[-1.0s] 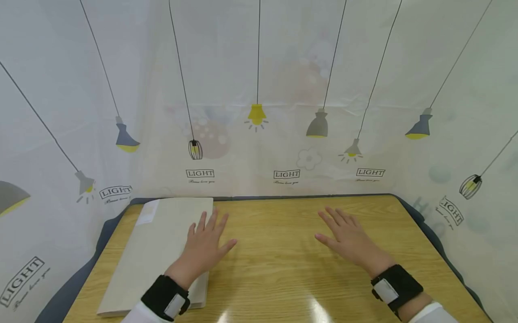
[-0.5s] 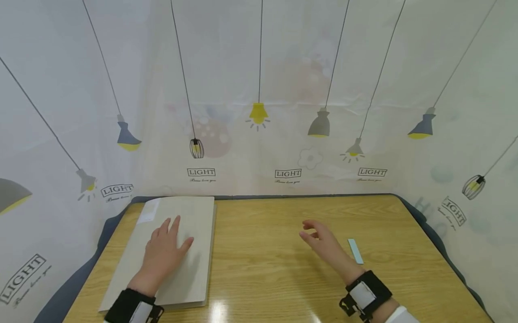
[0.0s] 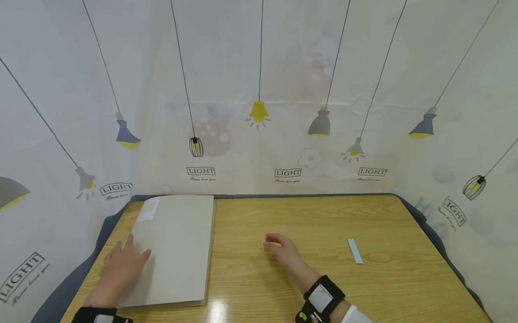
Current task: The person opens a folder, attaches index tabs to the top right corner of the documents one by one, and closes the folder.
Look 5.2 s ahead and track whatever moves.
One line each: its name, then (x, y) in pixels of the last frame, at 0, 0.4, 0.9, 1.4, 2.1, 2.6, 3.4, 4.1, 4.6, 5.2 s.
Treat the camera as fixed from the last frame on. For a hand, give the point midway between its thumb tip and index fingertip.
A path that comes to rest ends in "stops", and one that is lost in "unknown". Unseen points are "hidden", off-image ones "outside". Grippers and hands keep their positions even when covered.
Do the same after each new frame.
beige folder with documents: (165, 248) (166, 247) (168, 250) (176, 252) (199, 254) (216, 255) (240, 258) (263, 260) stops
left hand: (147, 239) (141, 246) (144, 251) (152, 252) (175, 254) (189, 255) (214, 259) (236, 260) (238, 261) (263, 282)
right hand: (266, 236) (252, 242) (253, 243) (261, 242) (276, 241) (285, 240) (297, 240) (306, 240) (311, 238) (316, 237)

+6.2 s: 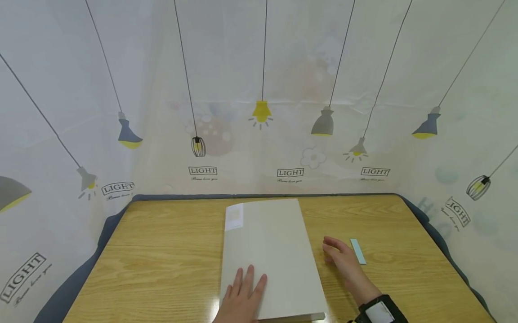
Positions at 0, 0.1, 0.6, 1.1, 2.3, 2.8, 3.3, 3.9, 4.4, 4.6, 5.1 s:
beige folder with documents: (268, 257) (267, 256) (268, 255) (266, 254) hidden hidden hidden (222, 265) stops
left hand: (267, 293) (266, 292) (266, 290) (259, 286) unknown
right hand: (322, 237) (322, 237) (319, 239) (298, 260) (302, 272) stops

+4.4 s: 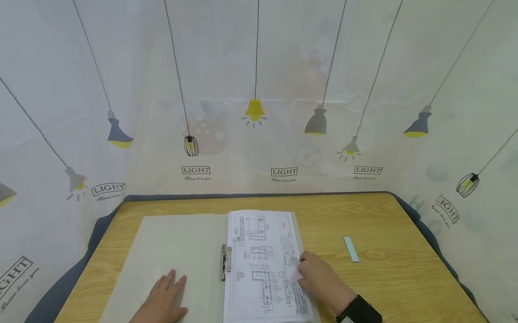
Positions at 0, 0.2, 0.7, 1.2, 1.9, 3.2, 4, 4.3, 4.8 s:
left hand: (191, 289) (191, 289) (191, 287) (198, 271) (263, 267) (237, 241) (235, 247) stops
right hand: (296, 273) (296, 273) (297, 273) (297, 273) (297, 273) (297, 273) (297, 272) (298, 263) (339, 244)

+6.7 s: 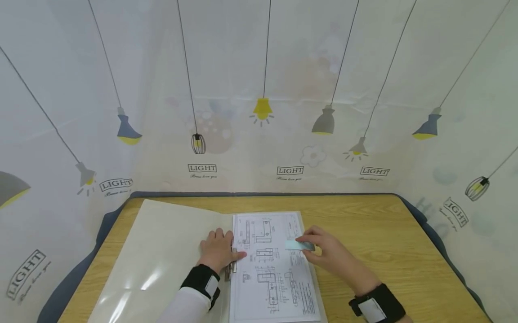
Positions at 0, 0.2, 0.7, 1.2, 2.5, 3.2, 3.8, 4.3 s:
light blue index tab pad: (299, 246) (287, 254) (284, 260) (283, 262) (278, 268) (276, 272) (277, 277) (278, 277)
left hand: (240, 244) (240, 244) (240, 244) (240, 245) (268, 265) (267, 269) (270, 272) (270, 273)
right hand: (298, 243) (287, 251) (283, 257) (282, 259) (280, 265) (281, 268) (283, 265) (283, 261)

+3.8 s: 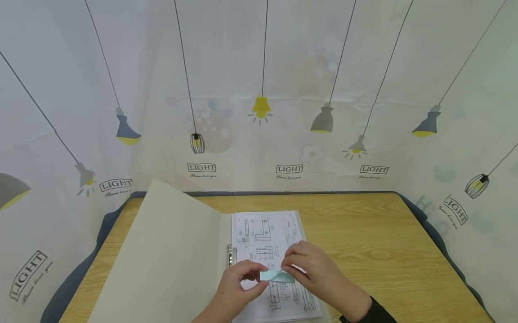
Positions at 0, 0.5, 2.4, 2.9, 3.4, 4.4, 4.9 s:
single light blue index tab: (275, 273) (275, 271) (292, 247) (294, 249) (294, 244) (304, 238) (303, 240)
right hand: (282, 264) (282, 260) (297, 244) (297, 243) (296, 243) (303, 233) (301, 236)

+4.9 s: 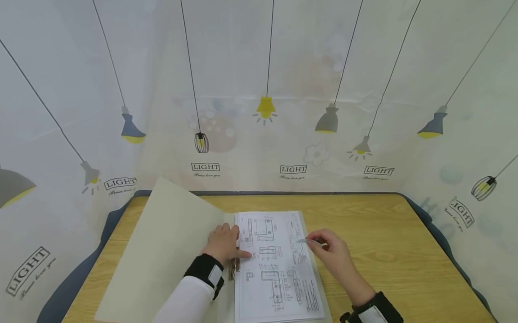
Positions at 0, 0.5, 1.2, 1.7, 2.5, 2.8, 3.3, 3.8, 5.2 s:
single light blue index tab: (307, 240) (306, 235) (306, 223) (300, 226) (296, 223) (295, 223) (295, 222) (299, 223) (305, 223)
left hand: (246, 244) (248, 246) (247, 246) (247, 246) (247, 245) (247, 246) (247, 247) (247, 247) (281, 234)
right hand: (305, 236) (306, 231) (302, 218) (300, 219) (298, 218) (297, 217) (298, 217) (302, 221) (310, 226)

